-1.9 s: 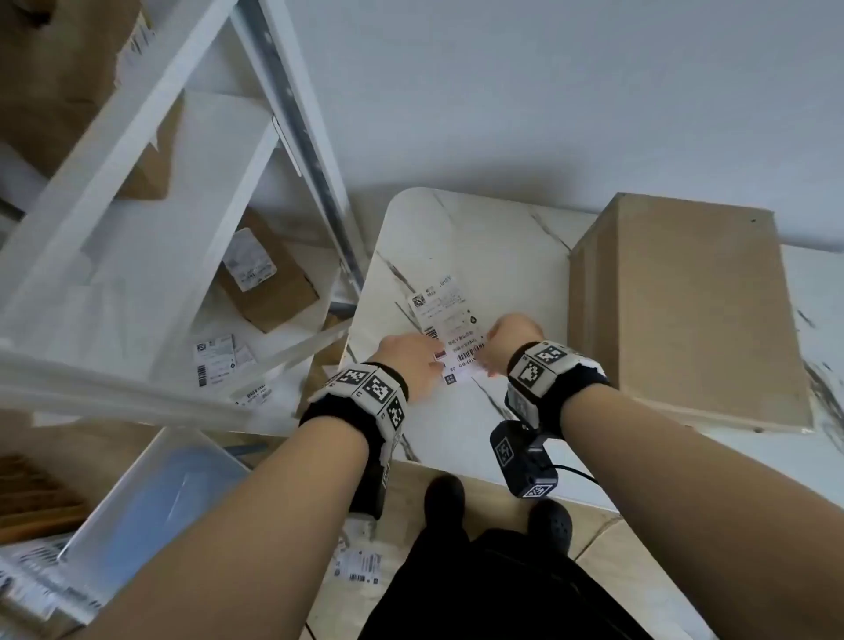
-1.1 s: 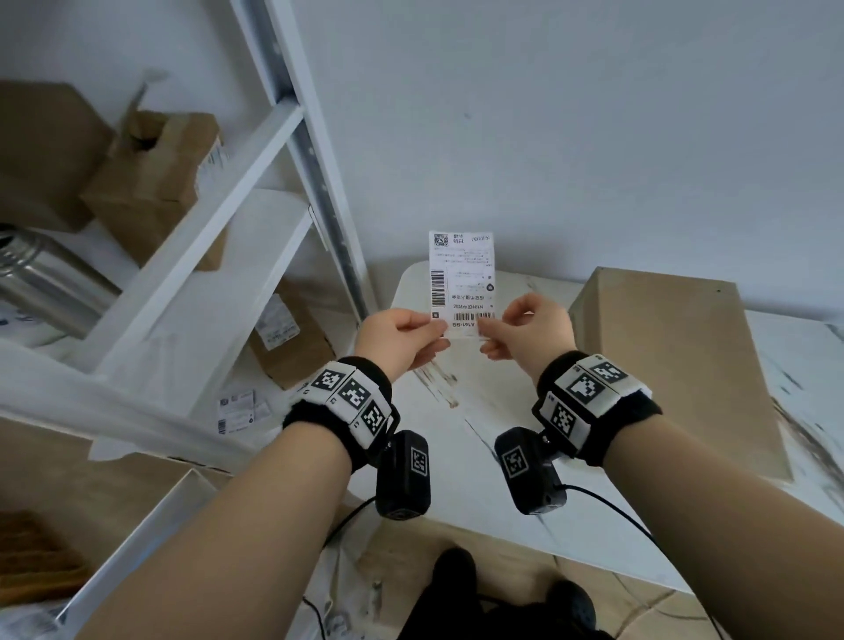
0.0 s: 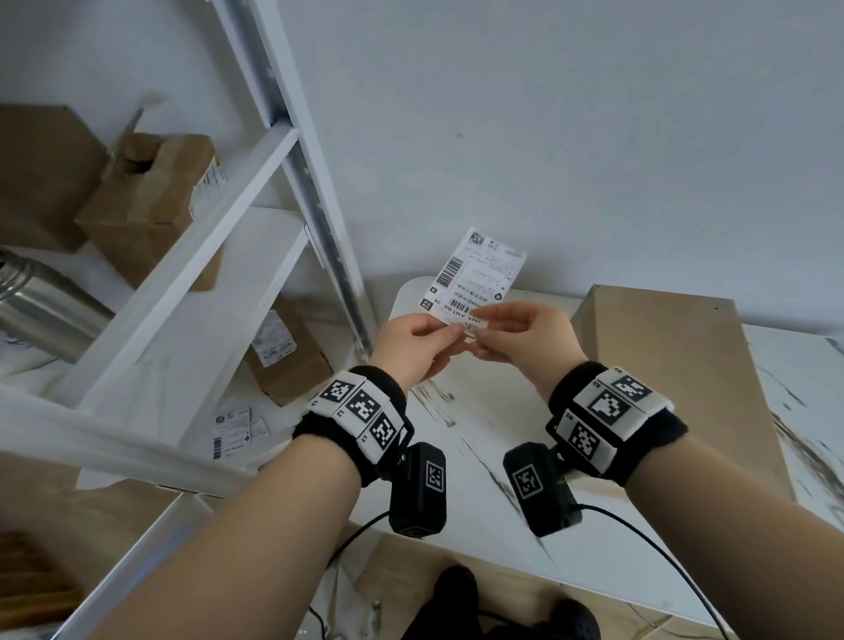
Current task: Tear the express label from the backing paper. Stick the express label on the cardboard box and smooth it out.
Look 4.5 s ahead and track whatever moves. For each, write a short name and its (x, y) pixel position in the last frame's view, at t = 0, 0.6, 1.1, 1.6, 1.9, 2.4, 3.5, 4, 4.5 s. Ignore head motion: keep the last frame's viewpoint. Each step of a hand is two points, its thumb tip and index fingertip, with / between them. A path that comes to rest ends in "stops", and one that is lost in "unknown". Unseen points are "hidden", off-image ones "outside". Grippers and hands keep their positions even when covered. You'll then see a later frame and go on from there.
white printed express label: (472, 278) (460, 314) (470, 309) (476, 308) (473, 310) (472, 311) (514, 307) (542, 282) (502, 297)
white backing paper: hidden hidden hidden hidden hidden hidden (473, 348) (439, 350) (478, 381)
left hand: (462, 324)/(465, 328) (469, 316)/(478, 329) (479, 324)/(487, 330) (478, 335)/(482, 324) (472, 340)/(479, 326) (485, 337)/(478, 332) (424, 335)/(426, 335) (393, 372)/(404, 368) (446, 347)/(435, 338)
right hand: (475, 333)/(471, 316) (473, 331)/(464, 333) (478, 340)/(470, 337) (485, 346)/(473, 339) (484, 346)/(472, 344) (487, 327)/(477, 352) (549, 314)/(533, 317) (595, 302)/(580, 290) (533, 311)/(520, 315)

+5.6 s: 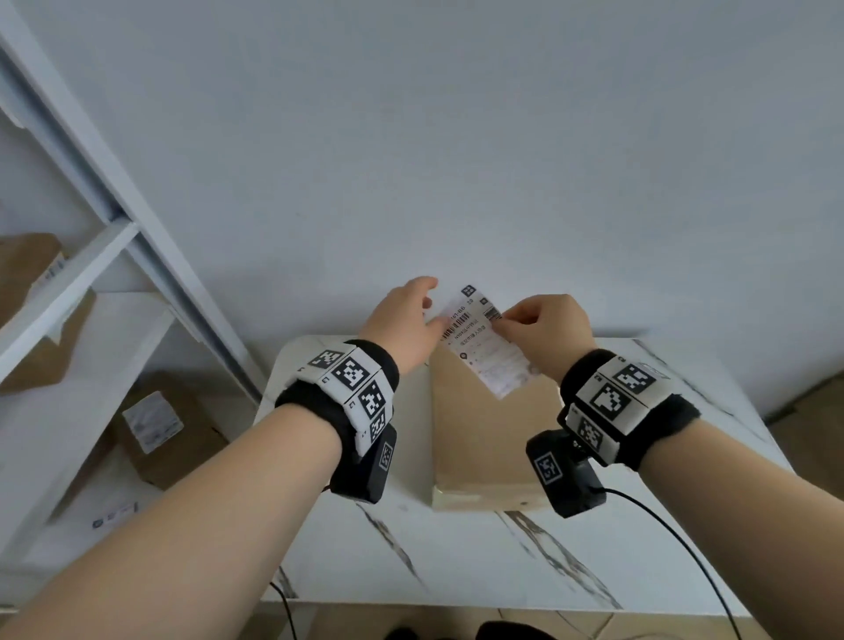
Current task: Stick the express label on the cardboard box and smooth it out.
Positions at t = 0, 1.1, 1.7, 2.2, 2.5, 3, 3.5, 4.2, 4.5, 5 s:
white printed express label: (484, 340) (495, 380) (497, 378) (497, 381) stops
left hand: (447, 314)/(441, 286) (496, 445)/(471, 357) (495, 448)/(466, 348) (495, 448)/(471, 357) (496, 433)/(474, 368) (482, 416)/(473, 369) (484, 419)/(473, 372) (509, 463)/(514, 416) (478, 448)/(484, 412) (494, 401)/(492, 366)
right hand: (496, 318)/(493, 326) (509, 377)/(518, 378) (513, 377)/(521, 377) (510, 375)/(512, 380) (509, 378)/(519, 379) (507, 396)/(524, 380) (482, 427)/(501, 416) (513, 428)/(536, 418) stops

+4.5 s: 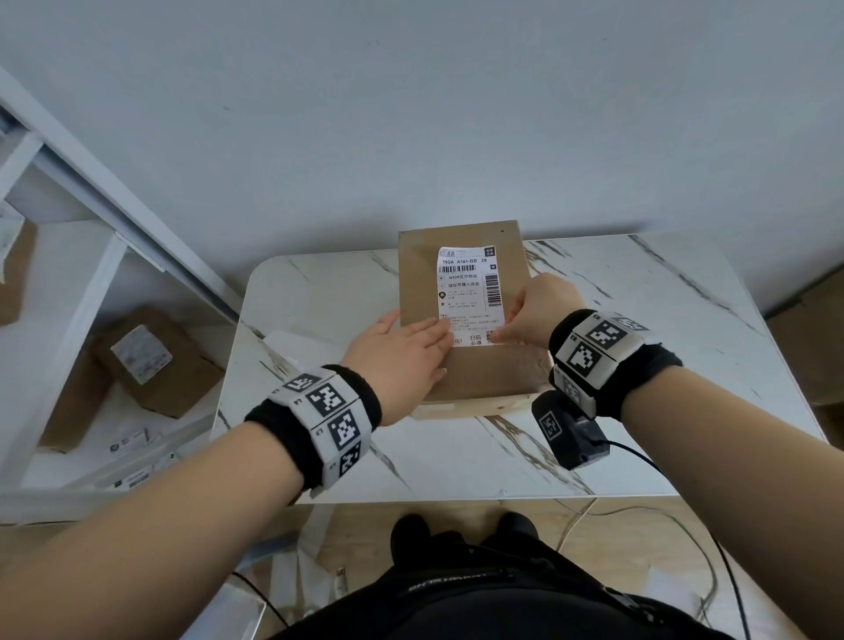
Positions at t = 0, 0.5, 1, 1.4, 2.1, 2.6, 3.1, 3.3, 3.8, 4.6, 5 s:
left hand: (448, 360)/(456, 324) (466, 311)/(466, 275) (464, 319)/(441, 251) (458, 330)/(436, 257) (457, 332)/(436, 257) (458, 331)/(439, 255) (450, 346)/(423, 249) (450, 346)/(423, 248) (450, 349)/(437, 255) (453, 351)/(440, 253) (456, 352)/(448, 277)
right hand: (487, 339)/(509, 326) (487, 335)/(511, 324) (489, 340)/(506, 325) (457, 324)/(448, 278) (466, 340)/(474, 271) (460, 316)/(459, 259) (471, 336)/(429, 299) (475, 332)/(434, 296) (486, 300)/(470, 254) (493, 339)/(474, 302) (487, 327)/(473, 303)

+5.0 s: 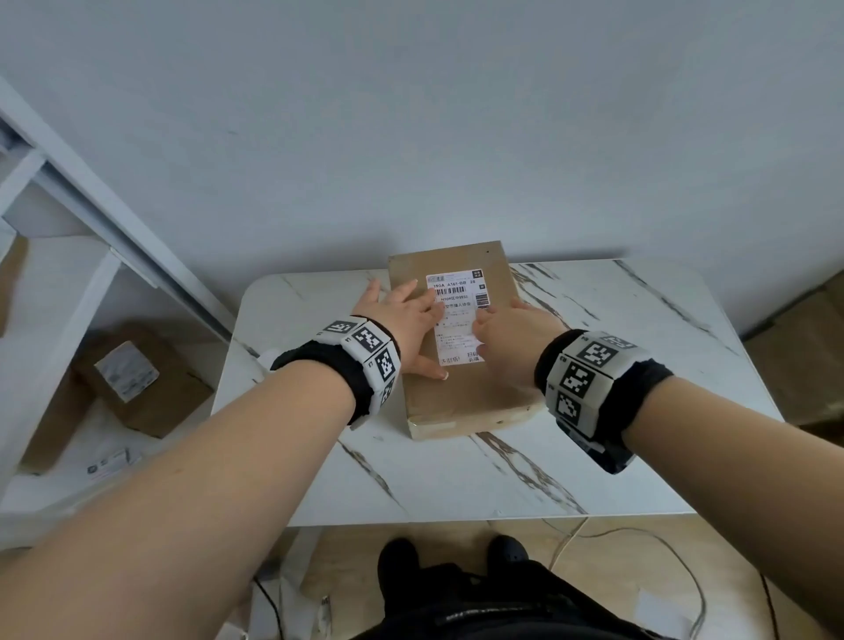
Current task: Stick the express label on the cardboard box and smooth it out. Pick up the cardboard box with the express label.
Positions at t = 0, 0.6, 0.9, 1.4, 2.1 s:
white printed express label: (460, 317) (463, 316) (461, 317) (463, 317) (478, 271)
brown cardboard box: (460, 338) (460, 338) (460, 338) (465, 338) (473, 260)
left hand: (453, 371)/(444, 297) (449, 375)/(431, 297) (448, 377)/(438, 308) (444, 381)/(434, 303) (454, 271)/(408, 208)
right hand: (482, 346)/(468, 323) (484, 371)/(432, 337) (483, 350)/(459, 311) (469, 325)/(476, 261) (511, 258)/(538, 236)

